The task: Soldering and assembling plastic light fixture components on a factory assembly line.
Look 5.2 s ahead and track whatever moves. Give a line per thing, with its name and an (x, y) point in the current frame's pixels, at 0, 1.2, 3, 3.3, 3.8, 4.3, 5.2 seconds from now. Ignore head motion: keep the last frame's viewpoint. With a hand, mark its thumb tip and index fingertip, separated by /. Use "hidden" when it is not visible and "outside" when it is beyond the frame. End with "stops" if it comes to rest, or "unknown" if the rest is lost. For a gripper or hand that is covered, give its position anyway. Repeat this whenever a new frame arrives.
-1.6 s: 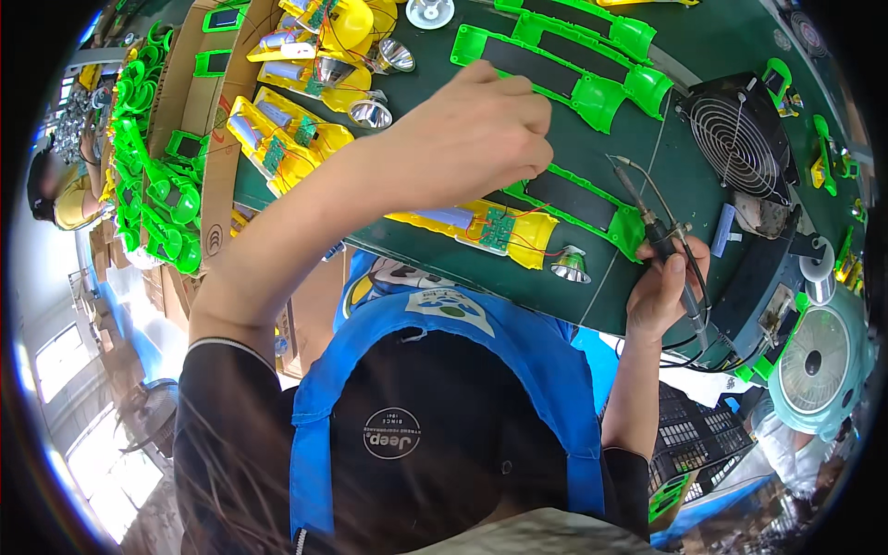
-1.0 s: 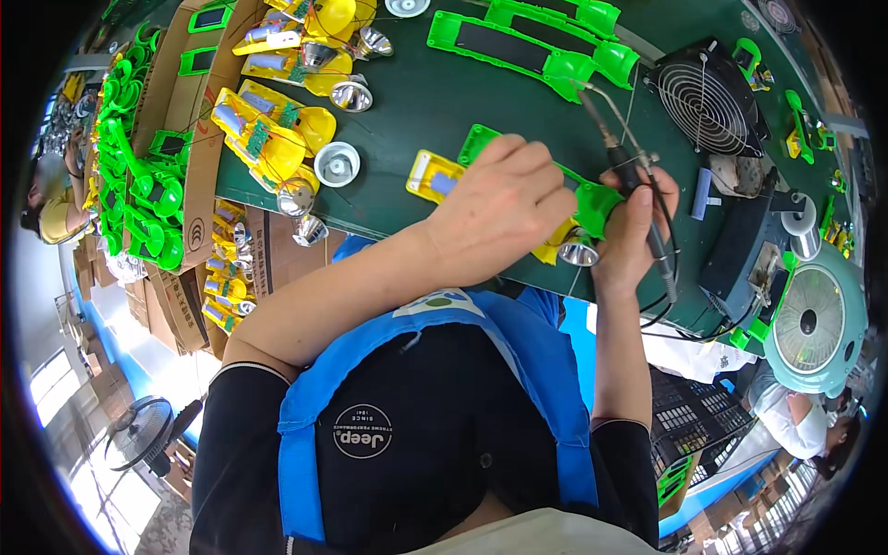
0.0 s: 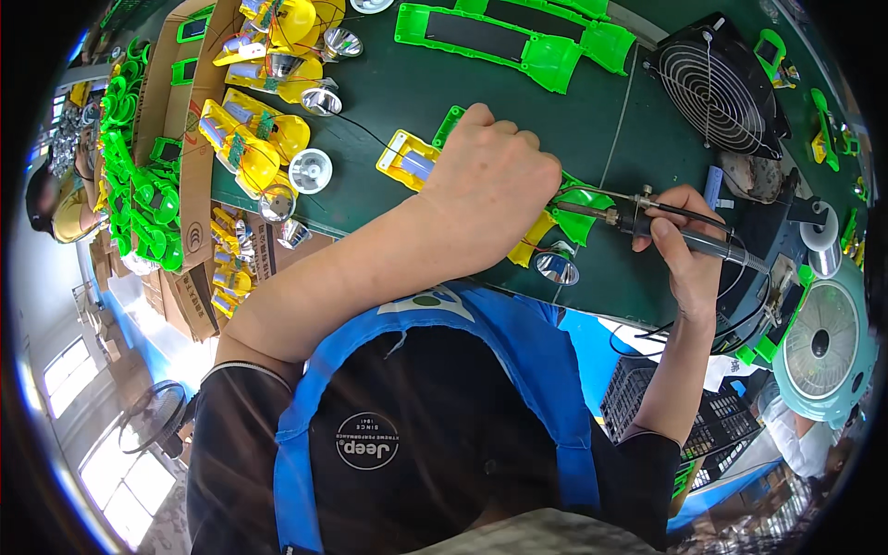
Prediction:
soldering iron: (652, 229) (640, 225) (612, 272) (620, 260) (628, 134) (651, 168) (645, 190)
green plastic shell with solar panel: (534, 180) (534, 180) (506, 170) (506, 170) (506, 170) (441, 166) outside
yellow shell with battery and circuit board: (465, 190) (465, 190) (485, 226) (485, 224) (464, 211) (469, 210) outside
green plastic shell with solar panel: (486, 39) (486, 39) (486, 39) (486, 39) (471, 38) (520, 103) (520, 103)
left hand: (514, 191)/(518, 185) (518, 189)/(522, 183) (469, 218)/(465, 215) (471, 217)/(467, 214) (469, 135)/(480, 114) (386, 211)/(380, 161) (179, 155)/(181, 141)
right hand: (651, 221)/(652, 210) (647, 251)/(651, 222) (609, 271)/(613, 255) (633, 259)/(632, 241) (616, 146)/(640, 120) (628, 174)/(658, 157) (626, 200)/(651, 171)

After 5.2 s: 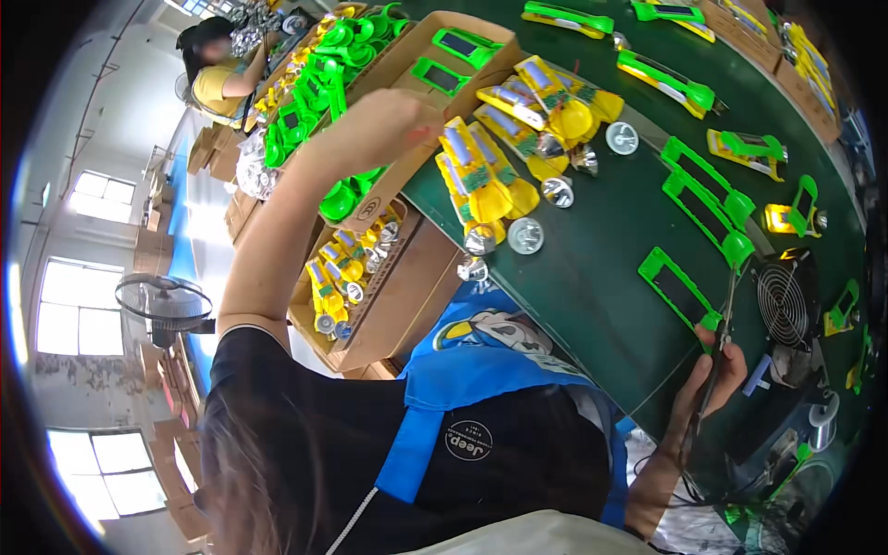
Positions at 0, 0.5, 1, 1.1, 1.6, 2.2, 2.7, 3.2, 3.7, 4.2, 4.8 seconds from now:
soldering iron: (719, 354) (727, 340) (708, 431) (690, 416) (671, 395) (666, 385) (697, 394) (747, 354) (708, 307) (706, 348) (700, 348)
green plastic shell with solar panel: (681, 290) (681, 290) (681, 290) (681, 290) (681, 290) (681, 290) (681, 290) (681, 290) (683, 266) (673, 297) (667, 296)
yellow shell with battery and circuit board: (502, 169) (489, 173) (632, 305) (636, 311) (630, 303) (627, 303) (629, 306) (626, 306) (603, 294) stops
left hand: (422, 140)/(432, 132) (456, 161)/(483, 143) (617, 294)/(648, 277) (642, 301)/(667, 295) (627, 310)/(637, 306) (626, 313)/(633, 307) (628, 310)/(636, 305) (625, 310)/(632, 303) (671, 305)/(669, 299) (658, 265)/(656, 264) (654, 271)/(647, 267)
right hand: (705, 357)/(726, 342) (719, 338)/(740, 324) (712, 459)/(718, 433) (701, 435)/(702, 416) (678, 398)/(682, 393) (670, 391)/(677, 392) (700, 411)/(711, 398) (748, 370)/(761, 360) (697, 309)/(715, 298) (720, 349)/(716, 343) (705, 339)/(704, 339)

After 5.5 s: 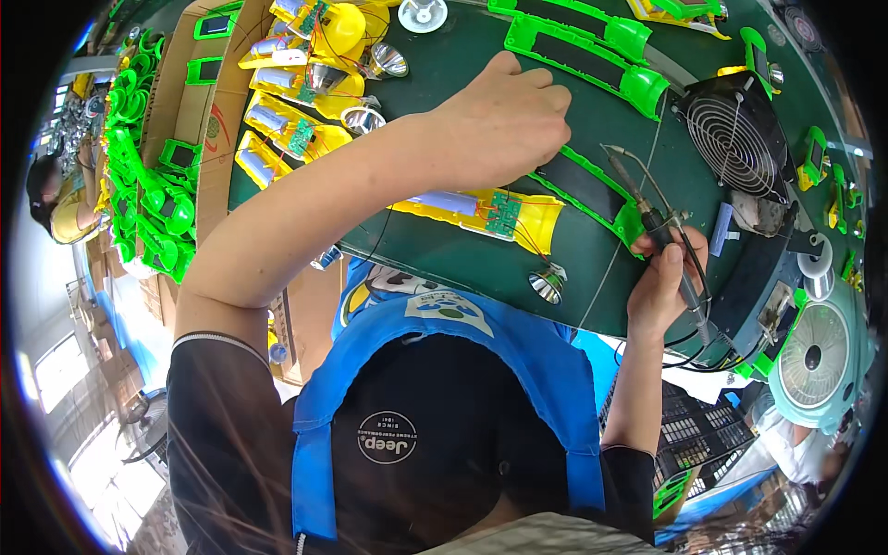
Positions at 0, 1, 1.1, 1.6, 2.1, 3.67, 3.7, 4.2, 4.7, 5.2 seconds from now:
soldering iron: (658, 232) (665, 196) (646, 202) (693, 241) (674, 247) (658, 239) (659, 239) (685, 257) (656, 278) (637, 279)
yellow shell with battery and circuit board: (479, 210) (504, 233) (517, 239) (518, 219) (518, 219) (518, 219) (518, 219) (524, 220) (526, 229) (529, 227)
left hand: (537, 148)/(528, 147) (552, 255)/(562, 247) (566, 249)/(583, 240) (557, 213)/(569, 207) (562, 202)/(564, 199) (565, 194)/(561, 192) (561, 192)/(557, 190) (473, 244)/(520, 240) (523, 239)/(525, 238) (520, 231)/(523, 235)
right hand: (675, 245)/(674, 229) (671, 214)/(679, 193) (656, 222)/(659, 200) (714, 263)/(701, 236) (681, 240)/(677, 231) (652, 250)/(667, 234) (656, 249)/(670, 234) (694, 276)/(697, 253) (673, 270)/(662, 257) (646, 271)/(642, 259)

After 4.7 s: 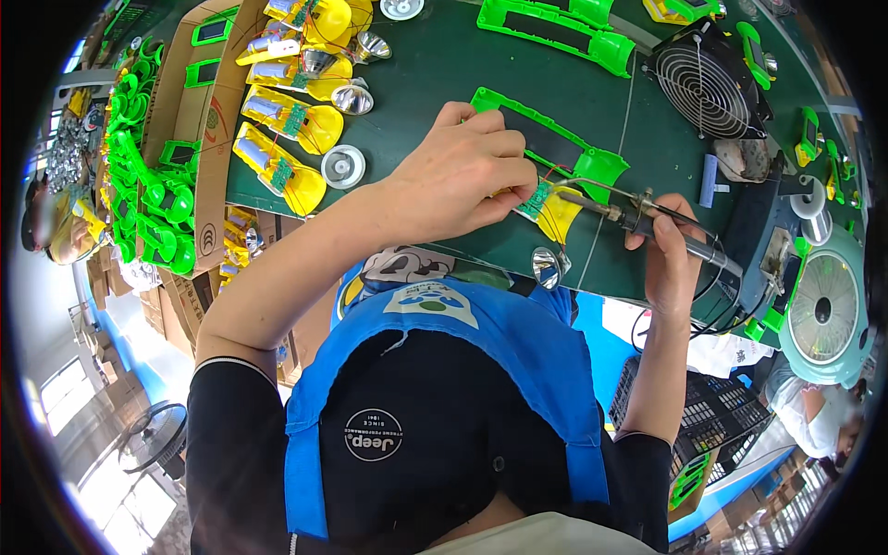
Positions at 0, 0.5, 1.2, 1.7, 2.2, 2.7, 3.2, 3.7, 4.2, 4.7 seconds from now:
soldering iron: (649, 228) (630, 230) (654, 235) (684, 232) (690, 228) (682, 233) (678, 199) (612, 108) (714, 183) (661, 242)
green plastic shell with solar panel: (548, 137) (548, 137) (548, 137) (552, 146) outside outside outside outside outside hidden
yellow shell with battery and circuit board: (513, 190) (516, 189) (515, 192) (500, 181) (545, 14) outside outside outside outside hidden
green plastic shell with solar panel: (554, 31) (554, 31) (554, 31) (554, 31) (554, 31) (554, 31) (547, 108) (532, 87) (535, 81) (535, 81)
yellow shell with battery and circuit board: (305, 12) (305, 12) (305, 12) (305, 12) (305, 12) (305, 12) (305, 12) (333, 9) (504, 157) (515, 157)
left hand: (510, 197)/(511, 194) (507, 191)/(510, 192) (501, 192)/(505, 193) (513, 123)/(523, 94) (482, 22)/outside outside (491, 106)/(501, 92) (290, 11)/outside (461, 161)/(494, 127) (516, 194)/(527, 182)
right hand: (664, 215)/(652, 208) (637, 218)/(632, 212) (665, 234)/(655, 217) (709, 242)/(694, 212) (717, 243)/(700, 224) (707, 248)/(692, 224) (704, 226)/(691, 193) (596, 92)/(608, 78) (725, 208)/(725, 182) (689, 252)/(669, 237)

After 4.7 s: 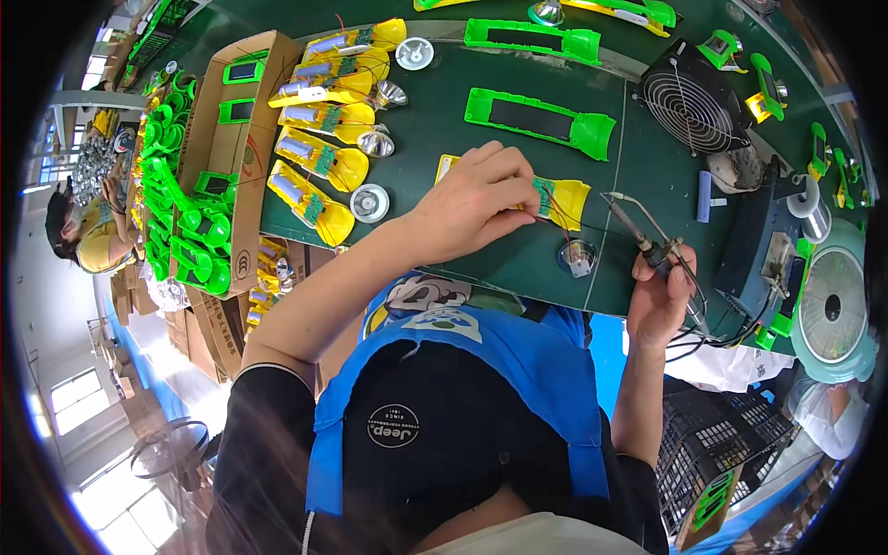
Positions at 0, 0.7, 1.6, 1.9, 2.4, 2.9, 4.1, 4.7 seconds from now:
soldering iron: (658, 259) (609, 254) (641, 249) (653, 227) (657, 227) (661, 227) (625, 194) (617, 197)
green plastic shell with solar panel: (537, 121) (537, 121) (537, 121) (537, 121) (537, 121) (537, 121) (555, 185) (555, 185)
yellow shell with battery and circuit board: (520, 190) (519, 192) (516, 192) (518, 191) (507, 193) (480, 190) (488, 194) (488, 194)
left hand: (521, 224)/(529, 212) (512, 199)/(517, 190) (512, 199)/(514, 190) (512, 199)/(514, 190) (501, 197)/(504, 190) (573, 232)/(571, 222) (504, 159)/(504, 159) (502, 158)/(507, 157)
right hand: (684, 266)/(666, 254) (620, 256)/(625, 248) (654, 256)/(651, 241) (670, 243)/(668, 226) unknown

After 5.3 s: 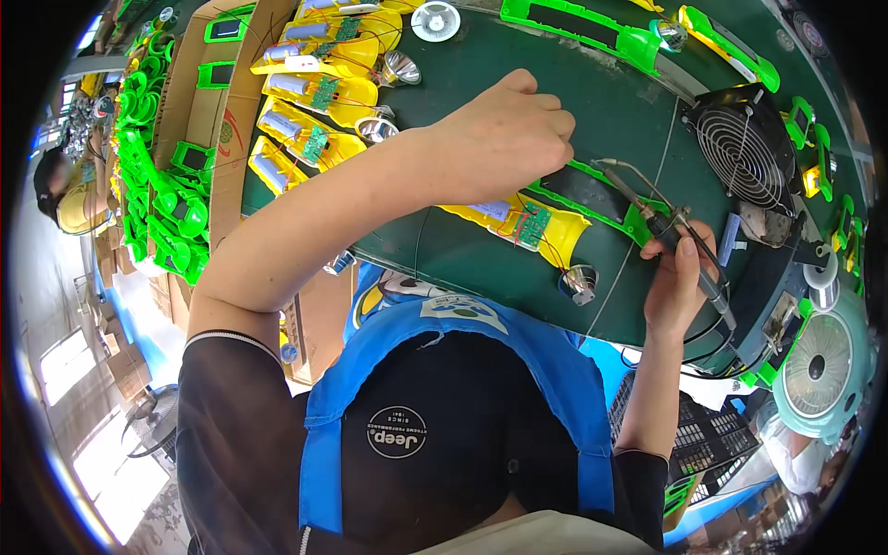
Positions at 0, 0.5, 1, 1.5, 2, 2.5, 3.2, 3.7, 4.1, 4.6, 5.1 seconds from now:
soldering iron: (666, 234) (674, 242) (676, 238) (699, 193) (691, 255) (665, 268) (672, 267) (655, 253) (675, 253) (679, 275) (661, 286)
green plastic shell with solar panel: (586, 194) (592, 195) (591, 195) (601, 200) (562, 199) stops
yellow shell with battery and circuit board: (512, 221) (512, 221) (512, 221) (510, 222) (518, 231) (518, 231) (518, 231) (518, 231) (518, 231) (527, 241) (523, 247)
left hand: (534, 160)/(532, 162) (538, 162)/(532, 161) (531, 166)/(542, 165) (553, 237)/(564, 233) (556, 223)/(571, 215) (555, 219)/(566, 212) (559, 219)/(568, 211) (565, 220)/(567, 213) (445, 236)/(428, 208) (477, 250)/(485, 224) (510, 259)/(527, 248)
right hand: (684, 235)/(672, 223) (694, 255)/(685, 235) (697, 256)/(690, 233) (715, 209)/(711, 186) (711, 276)/(702, 248) (671, 259)/(669, 249) (670, 296)/(683, 263) (648, 276)/(662, 245) (688, 278)/(690, 249) (694, 305)/(696, 273) (677, 306)/(675, 279)

